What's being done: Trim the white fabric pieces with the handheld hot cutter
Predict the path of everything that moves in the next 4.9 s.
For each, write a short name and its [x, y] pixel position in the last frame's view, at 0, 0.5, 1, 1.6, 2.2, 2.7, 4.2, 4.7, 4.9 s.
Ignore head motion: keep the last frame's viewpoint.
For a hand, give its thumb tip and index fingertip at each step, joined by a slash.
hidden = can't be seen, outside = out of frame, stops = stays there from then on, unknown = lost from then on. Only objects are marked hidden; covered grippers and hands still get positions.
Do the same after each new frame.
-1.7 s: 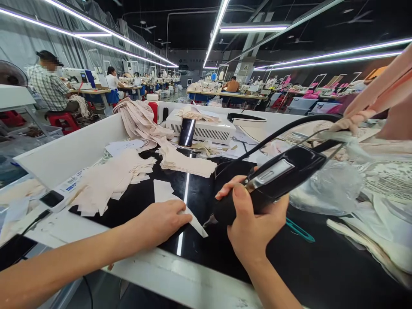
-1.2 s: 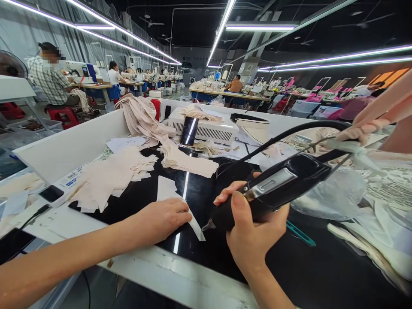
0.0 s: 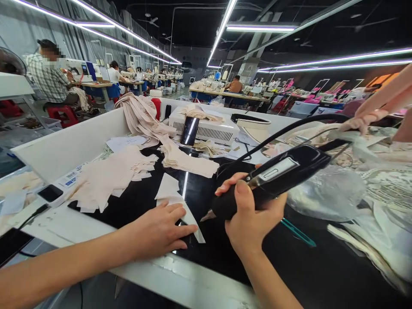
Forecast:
black handheld hot cutter: [270, 180] [256, 177] [255, 174] [255, 174] [253, 171] [246, 171] [231, 164] [280, 179] [311, 202]
white fabric piece: [178, 203] [178, 203] [177, 202] [177, 201] [177, 202] [176, 202] [178, 203] [183, 211] [190, 217]
left hand: [186, 247]/[194, 229] [187, 248]/[195, 229] [188, 246]/[195, 229] [187, 246]/[193, 230] [187, 245]/[194, 230] [187, 240]/[194, 226] [182, 233]/[194, 223] [175, 215]/[175, 221] [184, 227]/[182, 229]
right hand: [233, 175]/[250, 177] [221, 174]/[238, 174] [219, 175]/[235, 175] [221, 174]/[238, 176] [219, 171]/[234, 173] [215, 172]/[230, 174] [207, 163]/[222, 164] [244, 175]/[256, 179] [264, 196]/[276, 192]

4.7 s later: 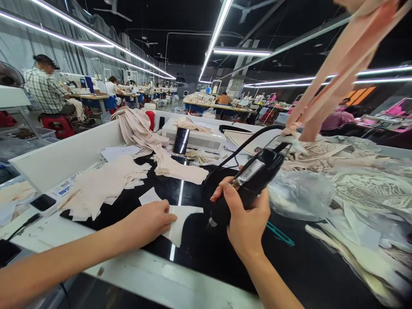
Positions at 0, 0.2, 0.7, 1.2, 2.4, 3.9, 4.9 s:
black handheld hot cutter: [250, 182] [270, 199] [281, 218] [276, 210] [269, 210] [253, 194] [248, 193]
white fabric piece: [174, 218] [181, 224] [185, 230] [179, 226] [169, 226] [168, 225] [172, 229]
left hand: [166, 222]/[167, 228] [175, 234]/[174, 236] [177, 239]/[182, 252] [168, 237]/[178, 249] [183, 258]/[190, 257] [179, 259]/[192, 256] [186, 267]/[189, 252]
right hand: [221, 180]/[233, 183] [235, 196]/[248, 193] [238, 219]/[251, 200] [232, 211]/[247, 196] [228, 212]/[243, 194] [215, 195]/[234, 184] [211, 194]/[230, 183]

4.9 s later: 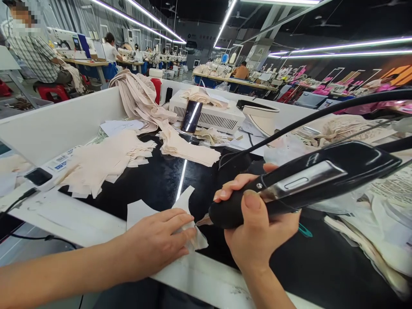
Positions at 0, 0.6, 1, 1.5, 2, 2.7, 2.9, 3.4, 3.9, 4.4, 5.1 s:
black handheld hot cutter: [301, 185] [302, 182] [293, 175] [276, 165] [267, 166] [270, 166] [263, 157] [242, 149] [266, 150] [383, 167] [394, 167]
white fabric piece: [179, 210] [182, 225] [181, 222] [182, 220] [170, 233] [170, 232] [168, 230] [167, 230] [168, 230] [172, 244] [173, 247]
left hand: [193, 249]/[196, 234] [184, 238]/[193, 229] [183, 236]/[191, 229] [184, 237]/[193, 228] [177, 206]/[189, 210] [165, 198]/[180, 211] [163, 199]/[181, 211] [165, 201]/[184, 211] [166, 198]/[179, 208] [192, 217]/[192, 212] [182, 194]/[183, 181]
right hand: [240, 181]/[265, 168] [240, 180]/[264, 167] [236, 174]/[262, 163] [227, 166]/[248, 165] [222, 167]/[241, 167] [224, 166]/[242, 163] [223, 160]/[246, 154] [215, 153]/[238, 148] [226, 154]/[247, 156] [296, 178]/[353, 169] [171, 197]/[173, 206]

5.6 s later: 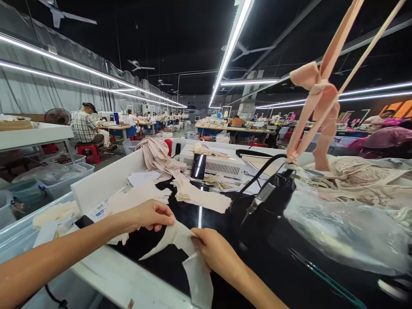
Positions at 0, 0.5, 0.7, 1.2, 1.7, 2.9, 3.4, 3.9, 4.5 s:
white fabric piece: [183, 243] [200, 176] [196, 192] [197, 193] stops
white fabric piece: hidden hidden hidden hidden [135, 203] [184, 231] [193, 263] [178, 255] [191, 265]
left hand: [179, 226]/[171, 224] [190, 176]/[188, 176] [183, 191]/[184, 192] [181, 196]/[185, 198] [145, 189]/[141, 189] [183, 217]/[174, 223] [206, 236]/[187, 244] [197, 231]/[179, 239] [203, 239]/[195, 249]
right hand: [196, 238]/[192, 252] [221, 192]/[209, 180] [219, 200]/[208, 193] [217, 211]/[210, 199] [209, 229]/[190, 218] [195, 218]/[188, 225] [199, 231]/[195, 241] [181, 271]/[189, 286] [200, 289]/[215, 303]

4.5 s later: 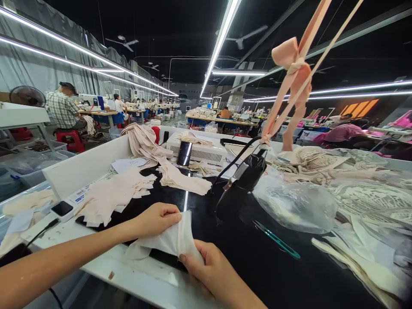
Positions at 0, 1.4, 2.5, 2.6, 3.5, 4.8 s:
black handheld hot cutter: [243, 182] [237, 182] [232, 182] [231, 182] [231, 181] [246, 184]
white fabric piece: [171, 238] [197, 265] [197, 265] [196, 265] [198, 269] [182, 242]
left hand: [183, 216]/[176, 225] [195, 247]/[193, 250] [199, 246]/[199, 242] [199, 247]/[199, 242] [199, 247]/[198, 244] [182, 226]/[185, 226]
right hand: [177, 256]/[189, 265] [213, 178]/[231, 180] [210, 182]/[223, 183] [210, 183]/[222, 183] [210, 184]/[221, 185] [222, 184]/[232, 185]

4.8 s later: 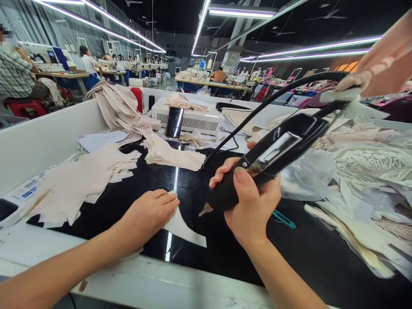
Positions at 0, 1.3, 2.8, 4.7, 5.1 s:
black handheld hot cutter: [269, 160] [283, 183] [302, 195] hidden [284, 192]
white fabric piece: [174, 223] [158, 212] [166, 203] stops
left hand: [174, 207]/[177, 206] [196, 246]/[195, 236] [180, 220]/[184, 230] [189, 223]/[190, 224] [185, 227]/[187, 228]
right hand: [232, 162]/[242, 160] [232, 186]/[250, 180] [251, 201]/[266, 174] unknown

